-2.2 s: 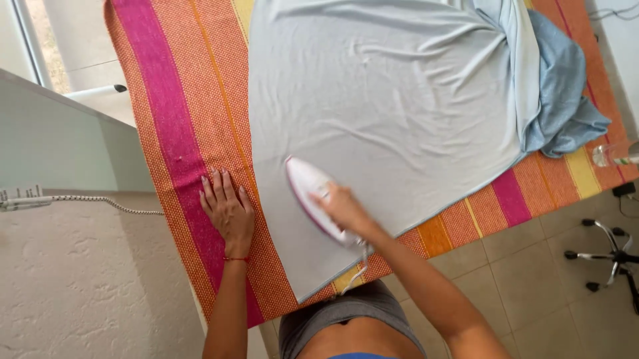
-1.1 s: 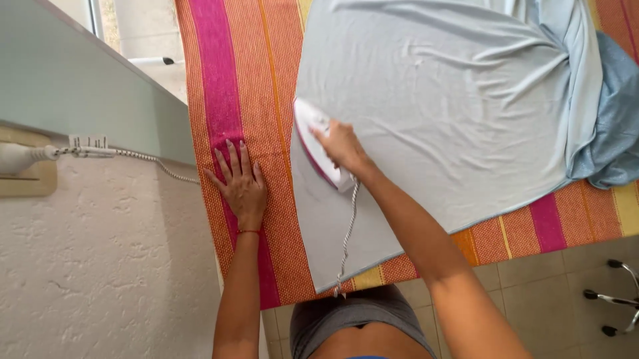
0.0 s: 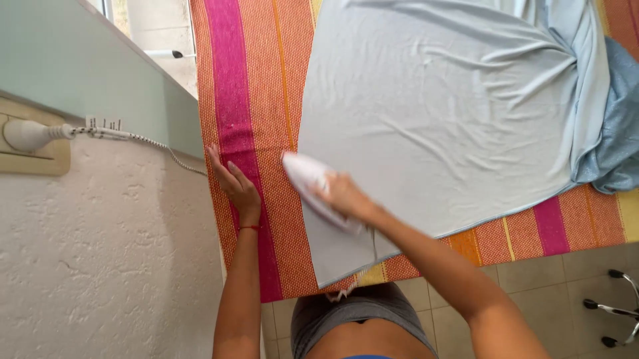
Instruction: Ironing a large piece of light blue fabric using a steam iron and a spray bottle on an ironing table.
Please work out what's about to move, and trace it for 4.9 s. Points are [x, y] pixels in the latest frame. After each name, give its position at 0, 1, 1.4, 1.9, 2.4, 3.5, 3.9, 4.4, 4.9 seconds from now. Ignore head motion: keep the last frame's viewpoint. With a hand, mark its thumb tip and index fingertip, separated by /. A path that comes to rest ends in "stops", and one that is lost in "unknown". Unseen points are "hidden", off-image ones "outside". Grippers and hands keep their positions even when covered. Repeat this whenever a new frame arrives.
white and pink steam iron: [319, 190] [329, 238] [330, 243] [337, 248] [417, 221] [402, 191] [381, 178] [363, 189] [358, 158]
left hand: [227, 162]/[208, 147] [229, 162]/[212, 146] [228, 163]/[211, 147] [229, 168]/[214, 154] [341, 207]/[330, 183] [316, 181]/[307, 159] [304, 170]/[296, 149] [304, 170]/[296, 149] [277, 158]/[269, 140]
right hand: [309, 188]/[323, 189] [319, 240]/[331, 234] [317, 252]/[332, 246] [326, 250]/[340, 248] [422, 211]/[424, 221] [395, 183]/[400, 192] [372, 176]/[379, 182] [357, 179]/[367, 186] [348, 147]/[357, 157]

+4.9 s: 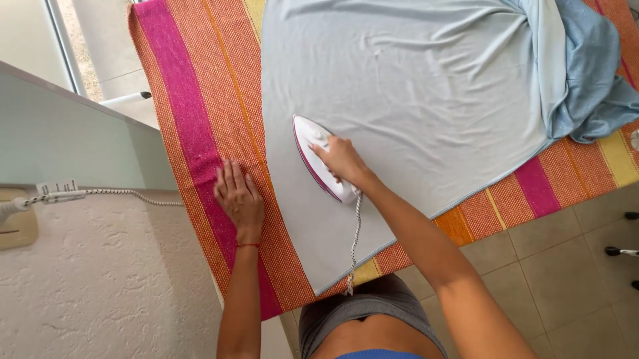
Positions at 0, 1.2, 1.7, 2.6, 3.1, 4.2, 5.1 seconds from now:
white and pink steam iron: [323, 159] [301, 147] [345, 168] [396, 199] [407, 188] [416, 159] [387, 203]
left hand: [247, 174]/[236, 159] [241, 175]/[229, 157] [236, 178]/[221, 161] [301, 173]/[287, 156] [303, 172]/[288, 155] [326, 248]/[303, 254] [318, 278]/[304, 288]
right hand: [310, 150]/[324, 158] [286, 137]/[298, 147] [334, 159]/[345, 164] [390, 195]/[399, 194] [406, 181]/[415, 183] [411, 161]/[416, 153] [384, 209]/[385, 194]

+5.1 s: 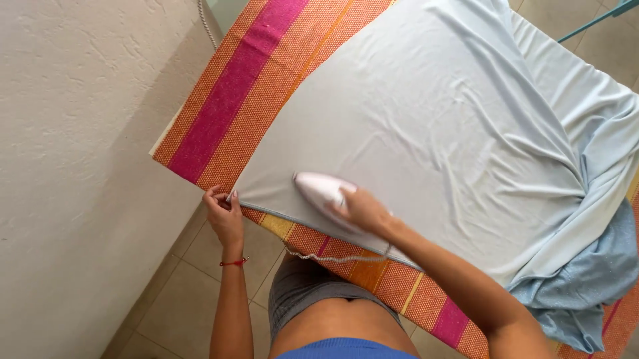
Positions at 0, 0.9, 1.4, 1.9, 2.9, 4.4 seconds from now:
white and pink steam iron: [336, 200] [385, 220] [416, 220] [415, 162] [405, 121] [373, 89]
left hand: [234, 193]/[217, 187] [316, 188]/[314, 166] [319, 189]/[316, 166] [329, 132]/[327, 109] [317, 87]/[312, 66] [312, 67]/[308, 70]
right hand: [330, 200]/[342, 195] [379, 227]/[391, 229] [415, 214]/[424, 224] [408, 154]/[418, 169] [394, 115]/[401, 133] [364, 68]/[375, 87]

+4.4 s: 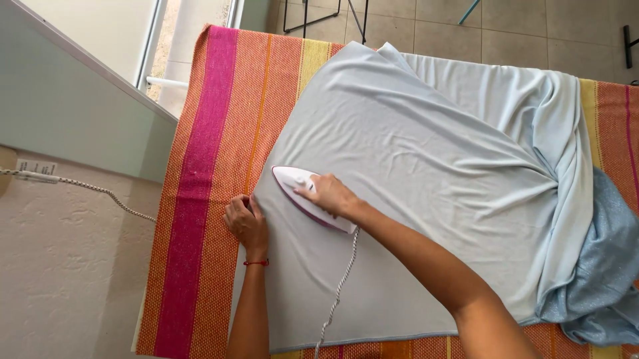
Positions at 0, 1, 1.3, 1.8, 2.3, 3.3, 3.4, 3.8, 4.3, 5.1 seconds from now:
white and pink steam iron: [313, 197] [286, 180] [282, 193] [284, 180] [285, 185] [337, 167] [337, 176] [355, 193] [366, 198] [378, 233]
left hand: [251, 196]/[248, 200] [247, 198]/[243, 195] [240, 200]/[237, 194] [228, 204]/[227, 198] [226, 205]/[225, 199] [275, 167]/[278, 152] [288, 166]/[291, 149] [295, 166]/[292, 145] stops
right hand: [295, 187]/[314, 192] [263, 169]/[286, 174] [261, 185]/[281, 188] [265, 174]/[286, 178] [263, 177]/[284, 183] [322, 151]/[335, 163] [324, 168]/[338, 176] [346, 182]/[358, 190] [358, 183]/[369, 193] [372, 223]/[383, 233]

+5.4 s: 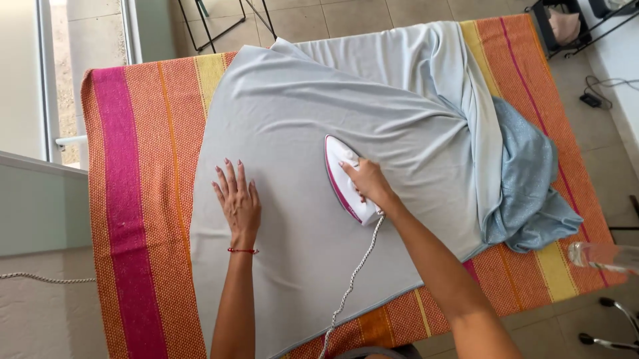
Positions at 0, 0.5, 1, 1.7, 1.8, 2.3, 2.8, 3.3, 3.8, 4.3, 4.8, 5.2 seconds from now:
white and pink steam iron: [350, 179] [350, 191] [327, 219] [270, 269] [259, 234] [227, 216] [233, 303] [242, 344] [265, 291] [292, 294] [325, 304] [356, 290]
left hand: [250, 183]/[238, 163] [207, 273]/[181, 262] [214, 321]/[192, 321] [202, 354]/[184, 353] [202, 354]/[185, 352] outside/[184, 356] outside outside outside outside outside [277, 302]/[263, 286]
right hand: [339, 170]/[349, 180] [339, 183]/[350, 194] [318, 216]/[331, 224] [254, 270]/[273, 260] [242, 230]/[263, 228] [207, 214]/[230, 215] [217, 321]/[237, 300] outside/[243, 344] [258, 303]/[271, 286] [282, 306]/[289, 291] [319, 318]/[324, 300] [347, 298]/[356, 285]

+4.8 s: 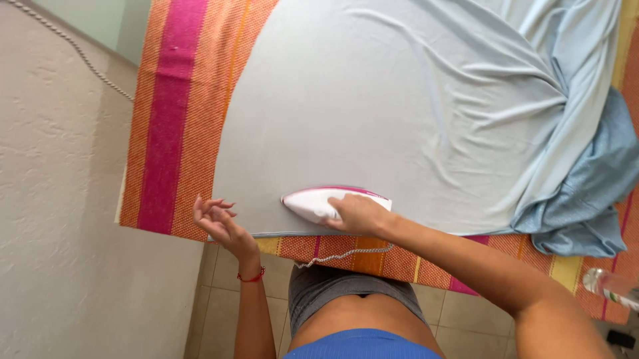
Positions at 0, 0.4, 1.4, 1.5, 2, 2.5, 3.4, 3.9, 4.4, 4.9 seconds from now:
white and pink steam iron: [333, 207] [368, 208] [399, 198] [407, 195] [457, 204] [489, 207] [499, 209] [497, 207] [422, 204] [473, 210]
left hand: [217, 209]/[198, 198] [292, 183]/[285, 162] [335, 155]/[336, 132] [335, 155]/[336, 131] [338, 156]/[339, 131] [336, 157]/[338, 132] [340, 158]/[340, 134] stops
right hand: [324, 215]/[333, 205] [358, 209]/[368, 205] [401, 190]/[408, 195] [409, 189]/[415, 196] [465, 194]/[461, 205] [496, 195]/[486, 204] [514, 192]/[499, 211] [508, 191]/[496, 211] [413, 196]/[416, 204] [472, 197]/[468, 209]

